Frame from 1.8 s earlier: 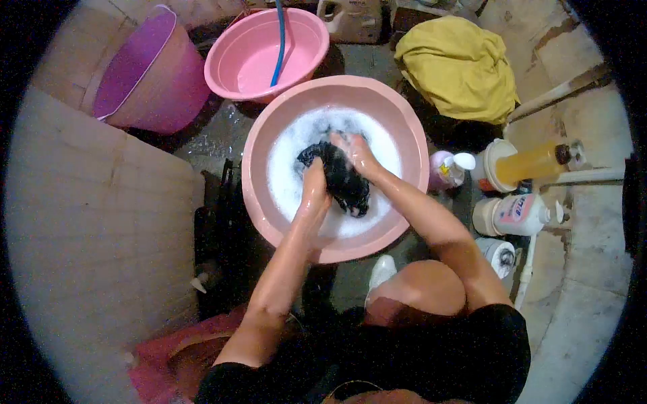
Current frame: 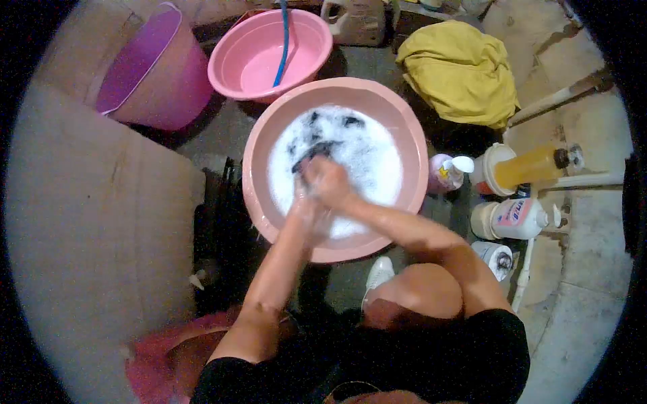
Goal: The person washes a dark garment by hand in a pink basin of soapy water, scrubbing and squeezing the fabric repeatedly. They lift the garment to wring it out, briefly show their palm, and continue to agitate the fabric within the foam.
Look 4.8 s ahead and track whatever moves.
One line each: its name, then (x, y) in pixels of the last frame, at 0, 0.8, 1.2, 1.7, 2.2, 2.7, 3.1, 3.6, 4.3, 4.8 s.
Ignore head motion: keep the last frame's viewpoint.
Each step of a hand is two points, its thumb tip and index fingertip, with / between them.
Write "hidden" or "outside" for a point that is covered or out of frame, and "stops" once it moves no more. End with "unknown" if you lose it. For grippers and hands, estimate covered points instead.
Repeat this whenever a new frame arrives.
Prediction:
dark wet garment: (315, 157) (332, 155) (324, 178) (354, 164) (355, 191) (348, 181) (329, 165) (332, 159) (329, 170) (345, 124)
left hand: (308, 157)/(323, 154) (330, 164)/(344, 162) (315, 158)/(325, 153) (328, 149)/(344, 157) (350, 201)/(340, 179) (352, 184)/(340, 159) (323, 160)/(317, 155) (312, 143)/(318, 137) (332, 169)/(319, 162) (323, 144)/(321, 130)
right hand: (315, 156)/(318, 159) (317, 177)/(324, 165) (316, 153)/(323, 156) (353, 127)/(359, 141) (352, 188)/(362, 177) (345, 166)/(347, 150) (349, 180)/(352, 153) (339, 159)/(346, 140) (336, 162)/(332, 151) (365, 105)/(365, 85)

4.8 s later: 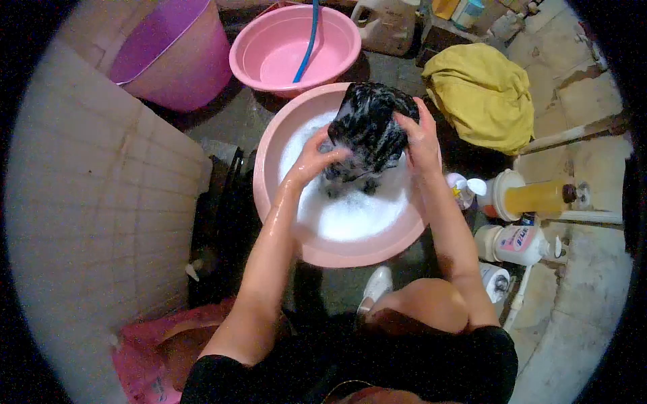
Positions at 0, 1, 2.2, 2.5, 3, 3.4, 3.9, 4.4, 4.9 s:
dark wet garment: (370, 131) (345, 179) (344, 131) (356, 149) (339, 178) (335, 186) (348, 143) (346, 153) (339, 173)
left hand: (344, 148)/(344, 133) (326, 156)/(341, 158) (334, 147)/(330, 145) (328, 148)/(338, 147) (326, 156)/(339, 157) (325, 161)/(338, 161) (345, 148)/(323, 142) (334, 144)/(328, 148) (332, 153)/(342, 153)
right hand: (394, 116)/(396, 96) (348, 145)/(348, 157) (347, 134)/(354, 127) (326, 166)/(331, 162) (337, 151)/(337, 157) (336, 158)/(339, 164) (365, 122)/(373, 127) (339, 140)/(348, 140) (341, 151)/(341, 155)

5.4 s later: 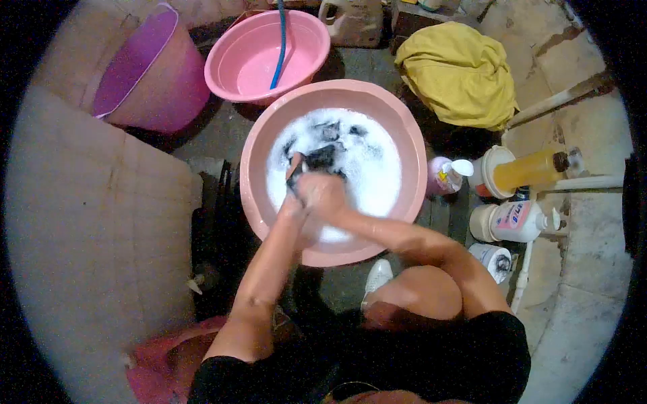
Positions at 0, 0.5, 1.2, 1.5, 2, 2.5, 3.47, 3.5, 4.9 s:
dark wet garment: (315, 165) (330, 139) (324, 150) (310, 187) (315, 193) (338, 212) stops
dark wet garment: hidden hidden hidden hidden hidden hidden (314, 146) (311, 147) (331, 164)
left hand: (302, 155)/(317, 160) (329, 169)/(321, 144) (309, 148)/(324, 149) (314, 161)/(326, 160) (317, 168)/(327, 168) (323, 154)/(312, 153) (304, 135)/(308, 145) (301, 136)/(310, 145) (308, 140)/(320, 140)
right hand: (305, 178)/(309, 180) (337, 148)/(348, 133) (294, 186)/(299, 177) (311, 169)/(314, 170) (316, 169)/(317, 171) (338, 146)/(335, 134) (325, 154)/(324, 145) (317, 160)/(317, 151) (332, 134)/(338, 138)

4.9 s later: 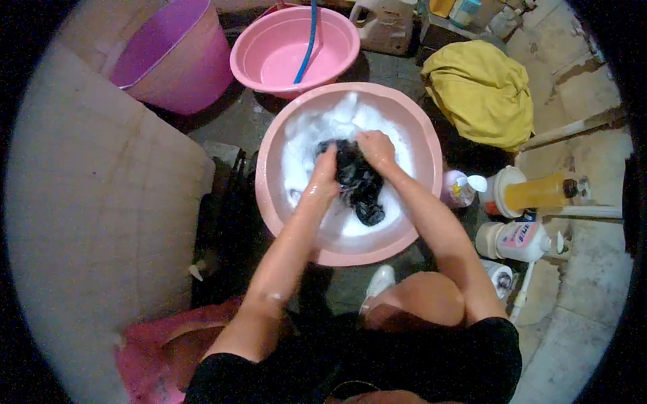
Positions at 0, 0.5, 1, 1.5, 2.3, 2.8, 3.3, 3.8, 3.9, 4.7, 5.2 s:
dark wet garment: (350, 165) (327, 147) (342, 153) (338, 149) (328, 173) (340, 140) (326, 160) (339, 144) (340, 136) (335, 161) (335, 137)
left hand: (331, 138)/(342, 140) (318, 134)/(335, 140) (315, 126)/(330, 134) (308, 136)/(315, 137) (318, 147)/(331, 152) (332, 145)/(314, 126) (313, 130)/(335, 140) (326, 133)/(328, 125) (327, 133)/(320, 123) (326, 139)/(336, 139) (343, 167)/(327, 155)
right hand: (354, 136)/(359, 141) (330, 168)/(332, 165) (349, 145)/(343, 139) (310, 203)/(292, 183) (301, 201)/(310, 194) (363, 138)/(367, 124) (322, 173)/(324, 155) (359, 125)/(357, 124) (364, 125)/(363, 121) (345, 150)/(345, 150) (362, 151)/(355, 142)

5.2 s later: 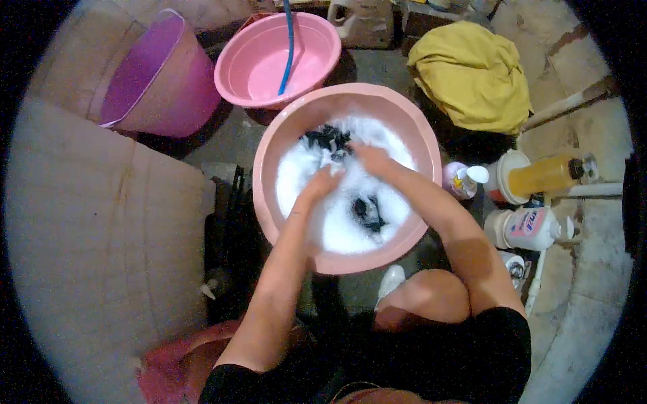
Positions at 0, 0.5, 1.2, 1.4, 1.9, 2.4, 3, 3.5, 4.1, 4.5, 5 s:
dark wet garment: (329, 142) (326, 163) (317, 152) (327, 164) (349, 167) (334, 140) (334, 157) (345, 146) (324, 172) (346, 165) (336, 150)
left hand: (341, 172)/(323, 161) (314, 154)/(326, 152) (329, 175)/(324, 165) (319, 146)/(327, 149) (322, 140)/(336, 142) (334, 168)/(328, 153) (321, 148)/(331, 148) (328, 157)/(326, 141) (311, 133)/(336, 142) (326, 144)/(334, 139) (337, 174)/(330, 157)
right hand: (357, 153)/(350, 144) (320, 174)/(322, 173) (362, 164)/(357, 151) (331, 165)/(330, 155) (347, 141)/(357, 143) (357, 162)/(351, 152) (316, 184)/(322, 178) (363, 154)/(361, 142) (323, 185)/(323, 170) (357, 161)/(365, 152) (351, 155)/(347, 142)

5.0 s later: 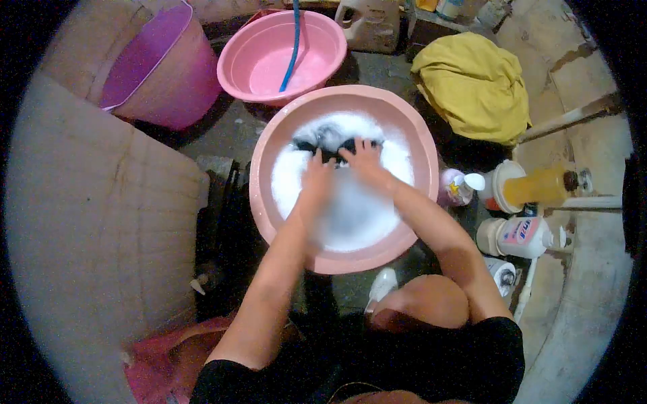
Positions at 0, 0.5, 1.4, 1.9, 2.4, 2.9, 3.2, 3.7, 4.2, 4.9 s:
dark wet garment: (335, 150) (329, 157) (343, 145) (331, 145) (342, 178) (356, 164) (343, 140) (358, 159) stops
left hand: (334, 174)/(328, 157) (315, 140)/(335, 150) (319, 145)/(300, 122) (331, 172)/(326, 168) (336, 157)/(342, 155) (330, 146)/(333, 143) (340, 158)/(325, 139) (311, 147)/(323, 117) (320, 155)/(316, 114) (305, 129)/(325, 113)
right hand: (350, 157)/(346, 144) (308, 192)/(311, 179) (374, 139)/(377, 138) (348, 158)/(349, 153) (336, 163)/(340, 165) (364, 135)/(367, 145) (362, 166)/(365, 145) (364, 166)/(366, 155) (365, 170)/(367, 161) (367, 168)/(368, 160)

